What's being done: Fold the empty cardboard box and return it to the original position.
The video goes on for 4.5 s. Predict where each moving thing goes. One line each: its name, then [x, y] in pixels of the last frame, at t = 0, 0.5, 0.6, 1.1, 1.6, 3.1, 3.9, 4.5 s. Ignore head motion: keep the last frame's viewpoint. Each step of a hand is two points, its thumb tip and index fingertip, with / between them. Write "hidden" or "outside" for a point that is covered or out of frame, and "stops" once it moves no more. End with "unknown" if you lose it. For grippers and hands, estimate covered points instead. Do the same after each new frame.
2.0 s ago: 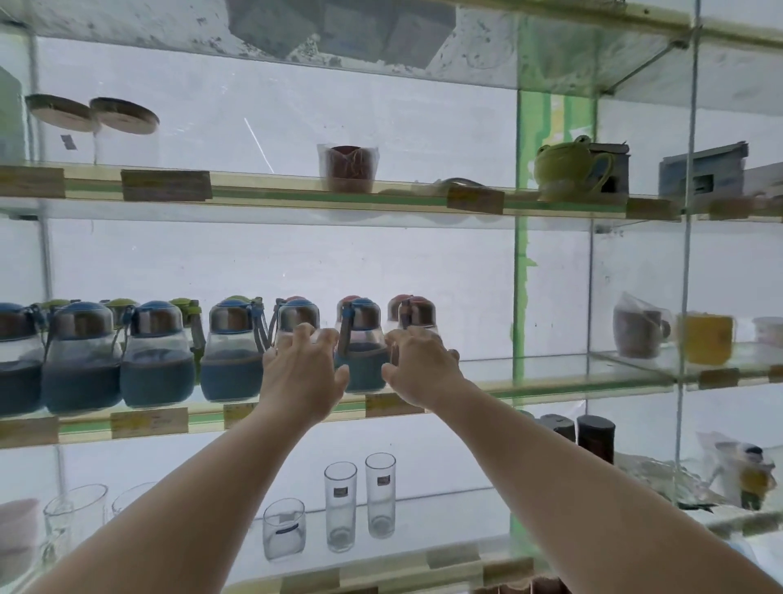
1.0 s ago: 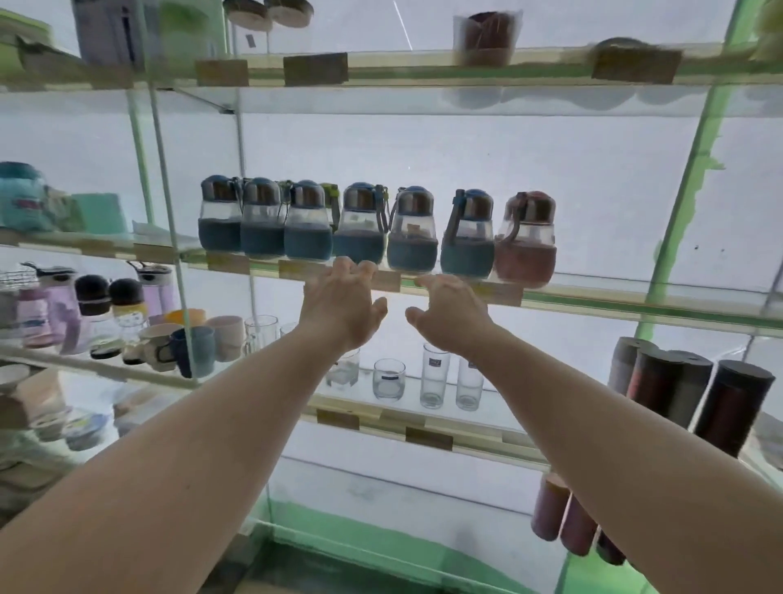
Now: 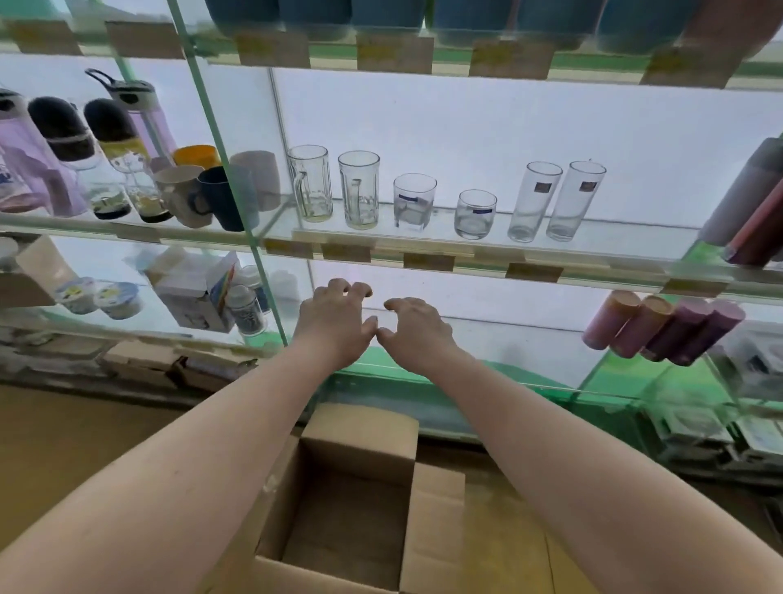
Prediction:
brown cardboard box: [349, 508] [349, 508] [349, 508] [349, 508] [349, 508] [349, 508] [349, 508] [280, 522]
left hand: [375, 311]/[366, 284] [382, 382]/[370, 357] [383, 391]/[371, 368] [349, 412]/[345, 391] [296, 440]/[300, 425] [323, 490]/[324, 475] [263, 468]/[263, 454] [234, 466]/[232, 455]
right hand: [378, 323]/[386, 299] [382, 390]/[390, 369] [385, 399]/[391, 378] [365, 420]/[376, 403] [309, 456]/[327, 445] [332, 495]/[343, 483] [262, 479]/[272, 461] [238, 474]/[249, 454]

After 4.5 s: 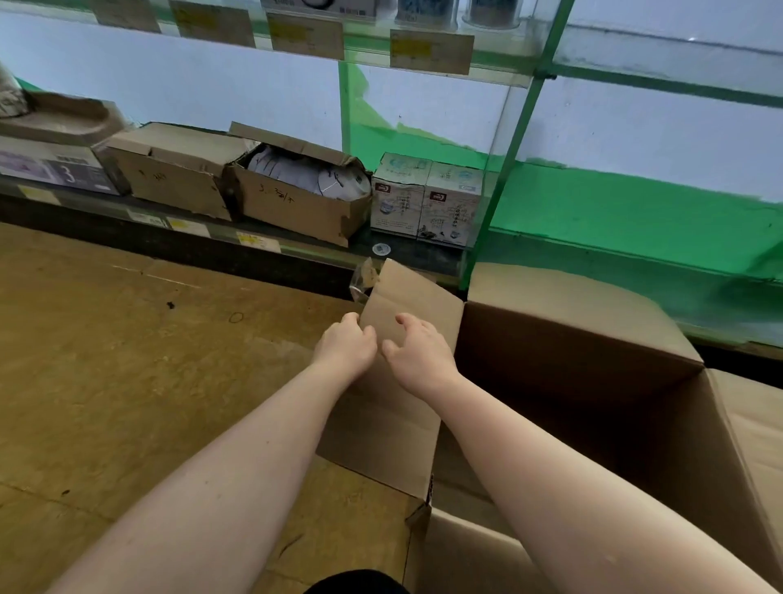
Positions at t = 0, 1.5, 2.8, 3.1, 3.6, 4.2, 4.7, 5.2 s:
brown cardboard box: [551, 441] [573, 471] [576, 450] [615, 443] [589, 463] [560, 453] [581, 466] [604, 497]
left hand: [368, 322]/[354, 308] [555, 420]/[558, 380] outside outside [687, 408]/[664, 372] [632, 462]/[620, 428] [581, 409]/[567, 377] [628, 501]/[617, 451]
right hand: [384, 336]/[397, 306] [575, 425]/[563, 395] outside outside [691, 409]/[665, 404] [643, 445]/[626, 432] [631, 420]/[620, 406] [608, 475]/[588, 450]

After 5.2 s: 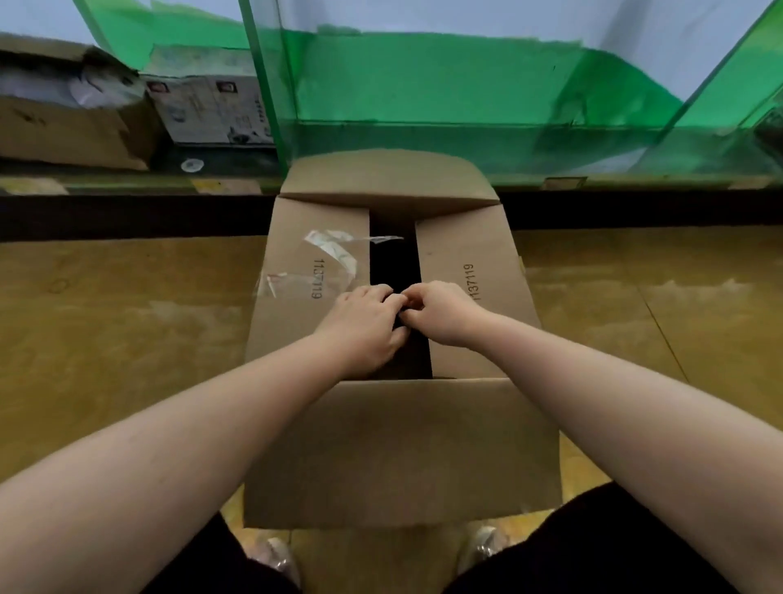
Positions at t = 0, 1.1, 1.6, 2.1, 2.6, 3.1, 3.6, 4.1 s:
brown cardboard box: [398, 325] [402, 332] [403, 330] [400, 300] [395, 293] [393, 294] [391, 246] [393, 266]
left hand: [410, 320]/[408, 286] [352, 508]/[407, 454] [373, 431]/[394, 400] [392, 294]/[405, 257] [378, 287]/[388, 252] [389, 287]/[387, 287] [387, 155]/[386, 137] [392, 162]/[383, 149]
right hand: [399, 306]/[391, 294] [439, 544]/[401, 433] [421, 449]/[385, 395] [407, 300]/[393, 272] [402, 290]/[392, 252] [403, 287]/[392, 275] [403, 167]/[398, 152] [397, 161]/[402, 154]

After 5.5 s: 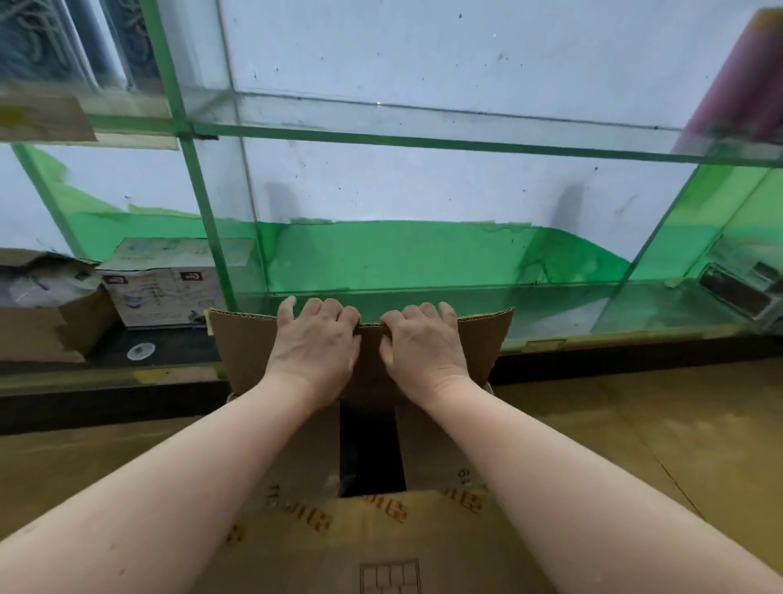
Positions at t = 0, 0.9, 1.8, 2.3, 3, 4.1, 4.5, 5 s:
brown cardboard box: [373, 490] [381, 531] [378, 530] [379, 529] [384, 523] [379, 533] stops
left hand: [363, 324]/[357, 308] [363, 498]/[360, 460] [361, 488]/[356, 446] [365, 493]/[359, 451] [319, 465]/[311, 435] [286, 469]/[254, 437] [288, 466]/[239, 434] [294, 459]/[234, 430]
right hand: [386, 326]/[383, 317] [383, 487]/[386, 473] [367, 483]/[368, 450] [367, 451]/[367, 430] [396, 452]/[399, 439] [449, 448]/[480, 416] [447, 446]/[505, 409] [448, 445]/[512, 412]

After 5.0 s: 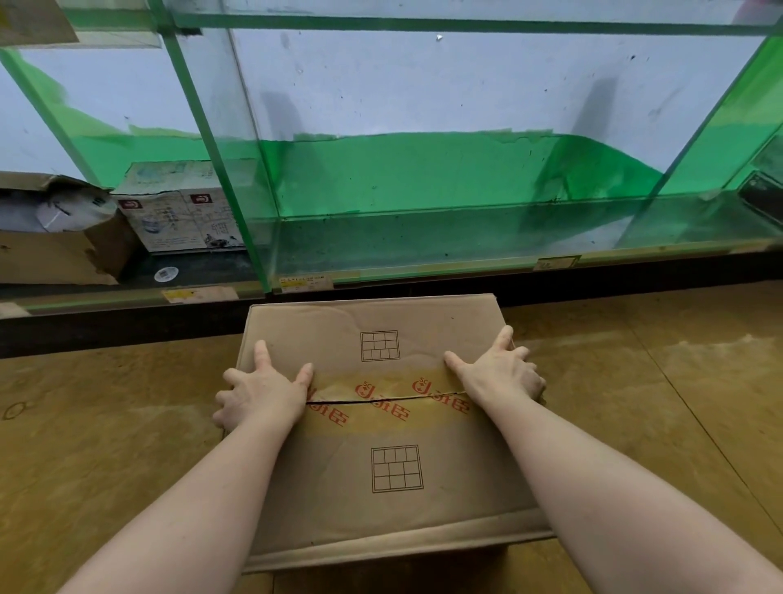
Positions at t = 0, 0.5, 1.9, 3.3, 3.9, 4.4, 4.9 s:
brown cardboard box: [389, 423] [414, 392] hidden hidden hidden hidden hidden
left hand: [310, 361]/[255, 338] [347, 295]/[290, 268] unknown
right hand: [451, 350]/[515, 321] [510, 309]/[588, 297] unknown

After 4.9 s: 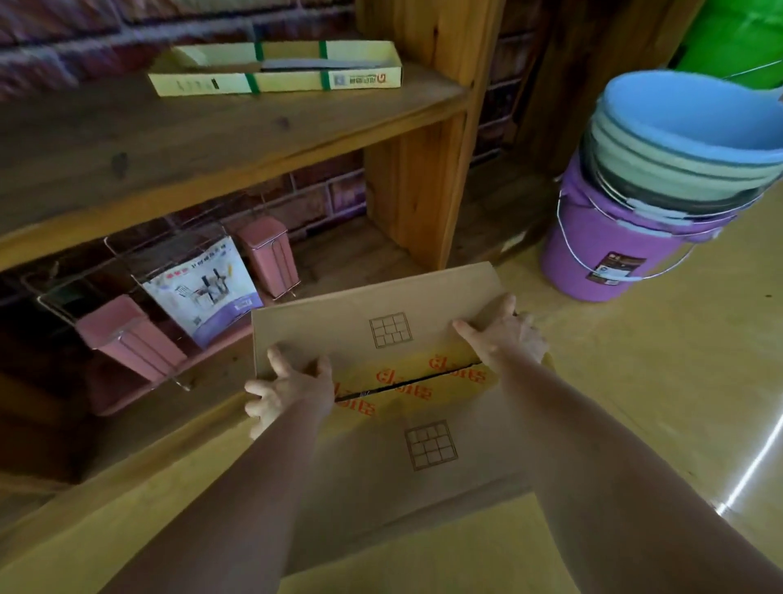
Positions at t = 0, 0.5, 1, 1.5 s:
brown cardboard box: [406, 404] [392, 393] [393, 385] [402, 391]
left hand: [319, 353]/[268, 348] [323, 368]/[276, 367] [329, 374]/[276, 364] [346, 347]/[307, 320]
right hand: [457, 318]/[514, 292] [429, 318]/[469, 288] [425, 313]/[458, 282] [415, 318]/[436, 289]

